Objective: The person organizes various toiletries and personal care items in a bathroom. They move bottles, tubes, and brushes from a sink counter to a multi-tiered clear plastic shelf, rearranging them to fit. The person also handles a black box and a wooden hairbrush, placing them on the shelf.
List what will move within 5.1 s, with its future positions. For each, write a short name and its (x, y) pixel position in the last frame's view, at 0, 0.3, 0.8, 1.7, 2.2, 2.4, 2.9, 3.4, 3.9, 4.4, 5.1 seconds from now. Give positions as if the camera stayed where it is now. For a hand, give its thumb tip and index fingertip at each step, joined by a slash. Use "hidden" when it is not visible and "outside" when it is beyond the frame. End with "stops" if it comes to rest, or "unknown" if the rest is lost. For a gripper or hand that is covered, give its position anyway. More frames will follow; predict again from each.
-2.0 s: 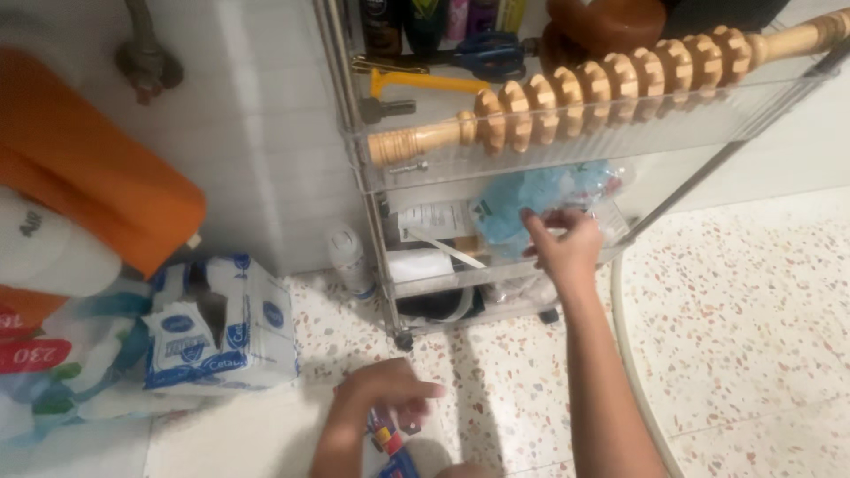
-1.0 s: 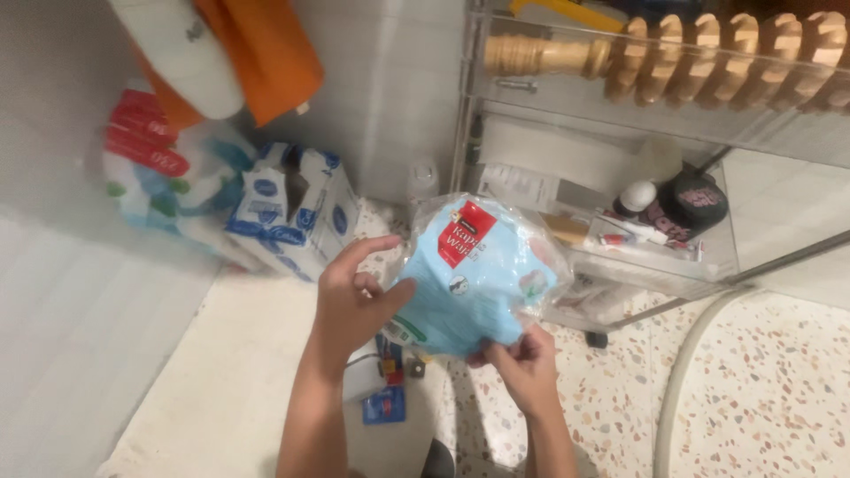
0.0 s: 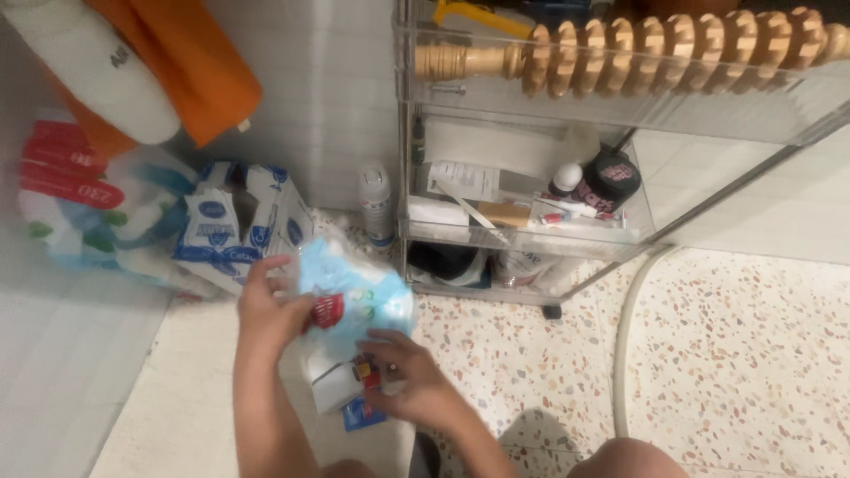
blue cotton pad packet: (352, 303) (311, 329) (297, 387) (299, 359) stops
black round jar with pink label: (610, 181) (610, 181) (601, 176) (458, 335) (442, 338) (451, 328) stops
small translucent white container: (579, 142) (579, 142) (579, 142) (579, 142) (579, 142) (579, 142) (535, 200) (488, 262) (462, 283) (466, 286) (474, 289)
left hand: (307, 302)/(283, 261) (253, 317)/(245, 285) (278, 362)/(273, 345) (368, 301)/(367, 271) (354, 302)/(349, 277) (351, 302)/(345, 278) (380, 291)/(381, 261) (484, 286)/(465, 232) (446, 276)/(458, 284) (464, 306)/(461, 280) (458, 309)/(464, 270)
right hand: (369, 393)/(362, 348) (526, 239)/(537, 211) (585, 186)/(641, 133) (456, 363)/(469, 321) (448, 369)/(449, 327) (515, 222)/(521, 222) (595, 116)/(631, 70) (514, 255)/(507, 262) (493, 293)/(484, 258) (493, 302)/(490, 274) (509, 287)/(497, 282)

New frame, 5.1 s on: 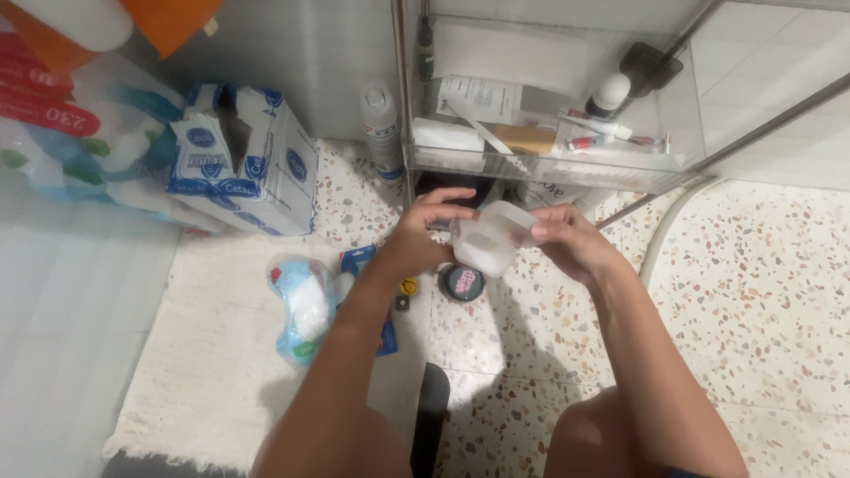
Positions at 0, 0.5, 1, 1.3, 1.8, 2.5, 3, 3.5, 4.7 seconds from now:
small translucent white container: (489, 239) (491, 229) (485, 226) (481, 226) (457, 314) (451, 324) stops
small dark brown container: (648, 68) (648, 68) (648, 68) (648, 68) (648, 68) (648, 68) (663, 58) (496, 240) (420, 254)
frosted white zip pouch: (507, 53) (507, 53) (507, 53) (507, 53) (507, 53) (507, 53) (507, 53) (507, 53) (526, 137)
left hand: (469, 261)/(478, 217) (485, 235)/(464, 194) (477, 238)/(443, 176) (476, 249)/(429, 177) (422, 285)/(390, 217) (420, 283)/(388, 221) (422, 279)/(389, 221) (499, 266)/(494, 210) (471, 205)/(473, 204)
right hand: (531, 237)/(516, 230) (505, 251)/(513, 224) (494, 252)/(506, 225) (494, 251)/(503, 224) (472, 331)/(468, 306) (680, 73)/(691, 53) (652, 59)/(682, 59) (524, 247)/(524, 225) (576, 166)/(571, 164)

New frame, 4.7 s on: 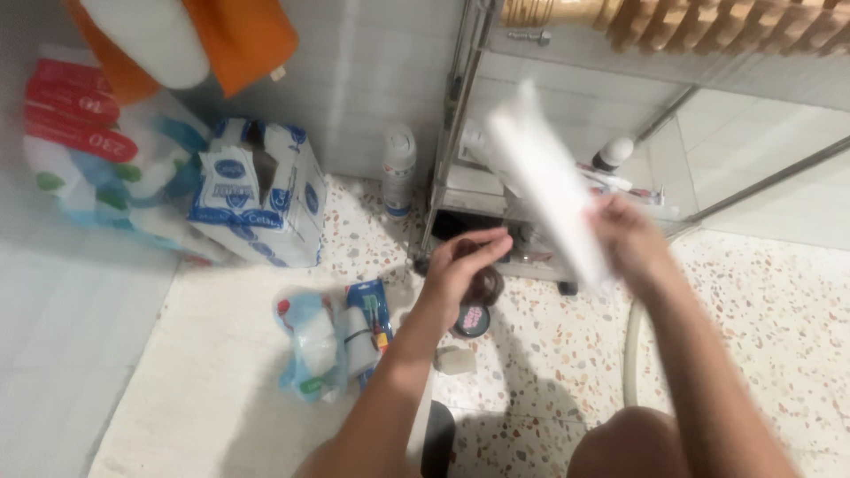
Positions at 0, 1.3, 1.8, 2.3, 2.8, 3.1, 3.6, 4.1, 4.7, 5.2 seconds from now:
small dark brown container: (481, 281) (465, 313) (443, 331) (469, 311) (419, 280) (400, 281) (337, 324) (283, 363) (321, 370) (323, 337)
frosted white zip pouch: (551, 186) (543, 262) (559, 344) (551, 350) (507, 279) (495, 277) (436, 352) (394, 369) (397, 401) (376, 371)
left hand: (501, 243)/(499, 243) (488, 287)/(473, 278) (473, 316)/(462, 306) (490, 281)/(478, 280) (424, 243)/(423, 253) (405, 236)/(403, 251) (360, 299)/(359, 306) (318, 350)/(308, 356) (351, 373)/(339, 372) (338, 307)/(320, 306)
right hand: (590, 213)/(585, 211) (598, 275)/(589, 274) (564, 322)/(566, 331) (561, 333)/(563, 337) (556, 335)/(547, 278) (529, 327)/(536, 282) (477, 391)/(468, 348) (457, 397)/(440, 366) (479, 232)/(472, 243) (506, 148)/(506, 106)

